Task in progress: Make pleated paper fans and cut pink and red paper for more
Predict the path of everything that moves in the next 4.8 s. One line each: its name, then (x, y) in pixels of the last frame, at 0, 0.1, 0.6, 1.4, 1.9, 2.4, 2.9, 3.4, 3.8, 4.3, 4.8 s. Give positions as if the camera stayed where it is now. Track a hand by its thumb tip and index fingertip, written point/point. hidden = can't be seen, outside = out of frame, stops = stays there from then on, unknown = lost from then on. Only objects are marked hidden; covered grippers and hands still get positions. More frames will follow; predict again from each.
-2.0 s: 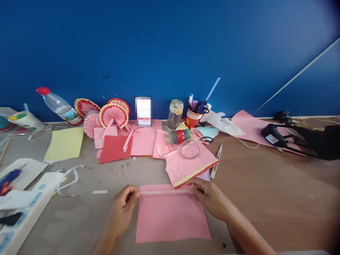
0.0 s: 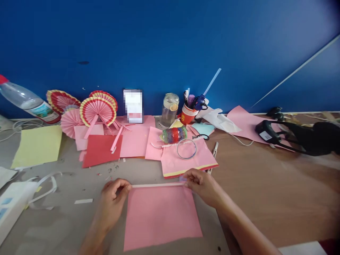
left hand: (129, 184)/(129, 190) (130, 185)/(129, 192) (129, 191)/(127, 198) (129, 191)/(128, 195) (129, 191)/(129, 195) (129, 192)/(129, 196) (130, 190)/(129, 194) stops
right hand: (186, 183)/(183, 177) (186, 183)/(188, 185) (191, 182)/(193, 187) (193, 183)/(189, 171) (191, 183)/(187, 174) (187, 187)/(185, 189) (187, 183)/(186, 189) (186, 181)/(187, 188) stops

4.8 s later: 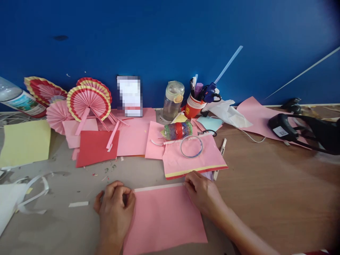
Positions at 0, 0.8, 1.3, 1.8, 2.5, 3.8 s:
left hand: (128, 190)/(128, 194) (128, 192)/(127, 195) (125, 191)/(125, 194) (121, 189)/(115, 184) (124, 195)/(125, 197) (161, 172)/(157, 162)
right hand: (191, 183)/(190, 187) (193, 182)/(193, 185) (192, 180)/(191, 181) (192, 179)/(190, 179) (193, 179)/(189, 181) (168, 155)/(163, 157)

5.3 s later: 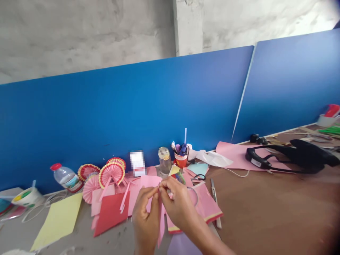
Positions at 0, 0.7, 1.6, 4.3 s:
pink paper sheet: (160, 216) (164, 224) (161, 224) (131, 246)
left hand: (156, 195)/(159, 191) (156, 191)/(157, 189) (157, 191)/(158, 190) (128, 217)/(138, 217)

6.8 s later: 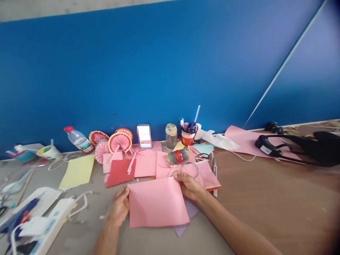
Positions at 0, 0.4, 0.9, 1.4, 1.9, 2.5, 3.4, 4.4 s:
pink paper sheet: (157, 203) (154, 203) (159, 206) (160, 207) (160, 209) (160, 209) (160, 209) (161, 224)
pink paper stack with yellow and red edge: (202, 177) (202, 177) (202, 177) (202, 177) (197, 171) (201, 167) stops
right hand: (174, 178)/(177, 178) (174, 179)/(177, 180) (180, 180)/(180, 178) (181, 181)/(181, 172) (185, 183)/(183, 175) (182, 190)/(176, 193) (183, 182)/(174, 181) (167, 200)/(161, 204)

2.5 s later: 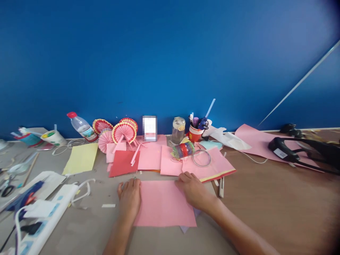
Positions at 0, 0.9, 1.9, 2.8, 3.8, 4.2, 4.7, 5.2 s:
pink paper sheet: (164, 203) (164, 204) (162, 219) stops
red paper sheet: (124, 162) (124, 162) (126, 161) (158, 194) (163, 191) (156, 196) (154, 200) (154, 198)
left hand: (136, 185)/(140, 186) (136, 187)/(140, 187) (127, 173)/(128, 166) (151, 175)/(151, 183) (148, 189)/(145, 177) (140, 192)/(144, 190) stops
right hand: (187, 187)/(180, 189) (189, 179)/(178, 177) (171, 196)/(165, 199) (177, 170)/(169, 171) (181, 182)/(178, 171) (172, 185)/(167, 188) (171, 188)/(166, 191) (170, 189)/(166, 190)

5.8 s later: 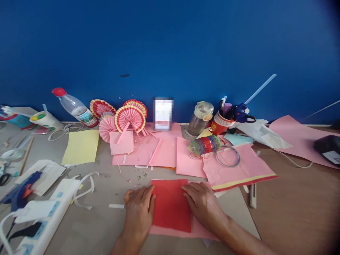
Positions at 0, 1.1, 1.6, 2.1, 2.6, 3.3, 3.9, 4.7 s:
pink paper sheet: (178, 234) (178, 234) (178, 234) (178, 234) (178, 234) (178, 234) (182, 245) (188, 242)
left hand: (151, 194)/(155, 189) (149, 193)/(153, 188) (149, 193)/(154, 188) (150, 193)/(153, 189) (149, 194)/(153, 189) (149, 194)/(153, 189) (145, 218)/(152, 196) (157, 223)/(157, 200)
right hand: (189, 191)/(183, 193) (187, 189)/(181, 190) (187, 192)/(181, 192) (188, 192)/(181, 193) (189, 191)/(183, 192) (196, 182)/(193, 187) (187, 222)/(176, 207) (184, 211)/(180, 216)

